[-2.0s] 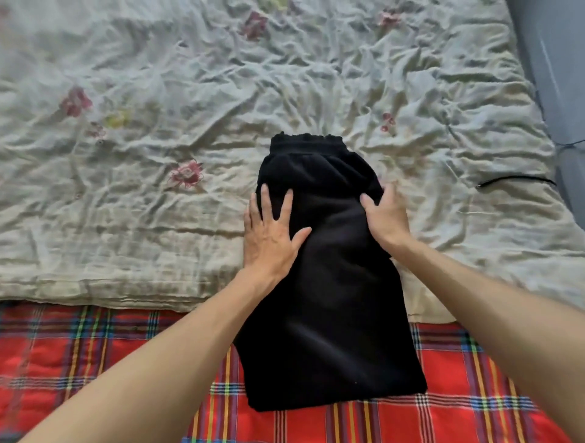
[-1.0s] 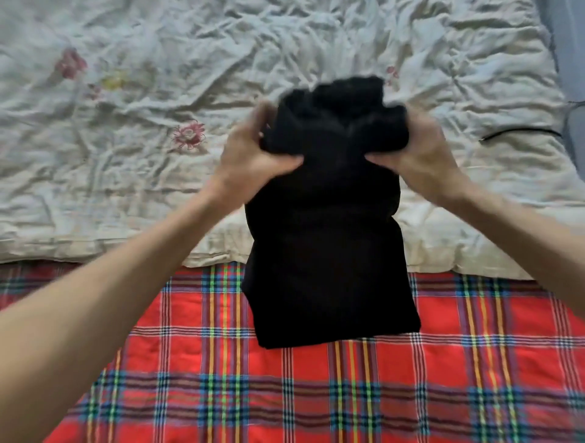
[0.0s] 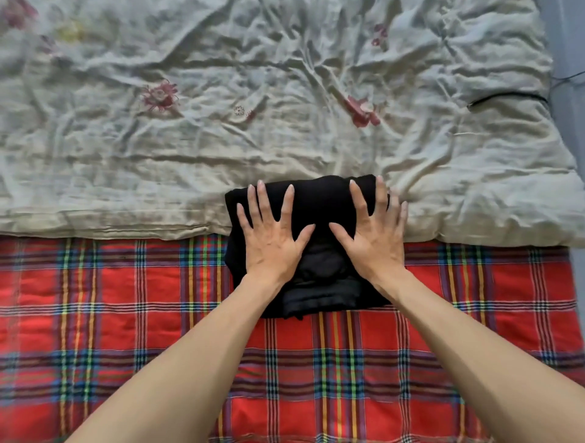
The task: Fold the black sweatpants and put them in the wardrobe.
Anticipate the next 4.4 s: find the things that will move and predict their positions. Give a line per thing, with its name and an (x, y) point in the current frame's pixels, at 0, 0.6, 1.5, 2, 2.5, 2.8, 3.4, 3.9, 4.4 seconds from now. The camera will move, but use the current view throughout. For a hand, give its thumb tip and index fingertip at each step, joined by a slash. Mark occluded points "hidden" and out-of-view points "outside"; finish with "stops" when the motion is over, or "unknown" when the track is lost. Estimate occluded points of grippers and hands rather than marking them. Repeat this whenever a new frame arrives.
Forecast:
black sweatpants: (318, 247) (314, 246) (118, 334) (141, 327) outside hidden hidden hidden hidden
left hand: (306, 225)/(283, 191) (284, 281)/(255, 259) (73, 403)/(117, 410) (136, 359)/(168, 356) outside unknown
right hand: (333, 226)/(350, 186) (339, 253)/(356, 240) (122, 293)/(145, 257) (95, 300)/(116, 266) outside unknown

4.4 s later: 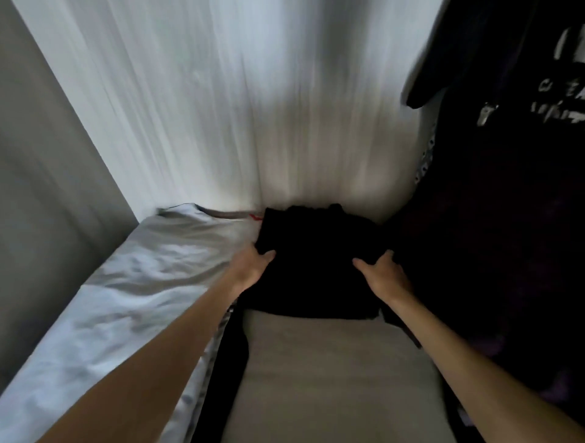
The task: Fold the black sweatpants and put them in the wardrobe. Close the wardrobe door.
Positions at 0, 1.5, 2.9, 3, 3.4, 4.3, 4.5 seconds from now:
black sweatpants: (315, 263) (300, 277) (300, 277) (300, 277) (300, 277) hidden hidden
left hand: (273, 255)/(260, 251) outside unknown
right hand: (351, 260)/(379, 253) outside unknown

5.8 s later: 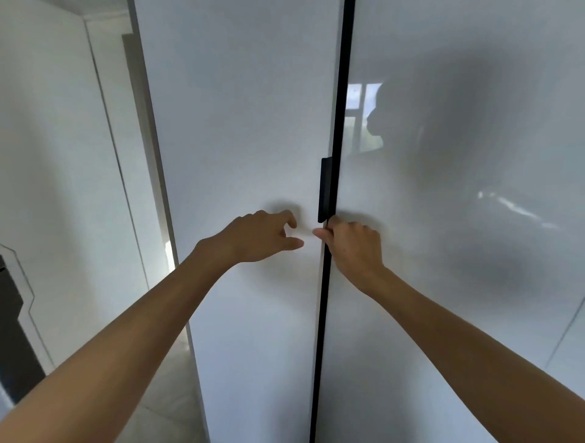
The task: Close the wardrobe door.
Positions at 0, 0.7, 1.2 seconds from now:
left hand: (302, 239)/(294, 227) (309, 238)/(305, 228) (309, 247)/(304, 239)
right hand: (317, 225)/(329, 226) (327, 216)/(350, 221) (326, 218)/(344, 220)

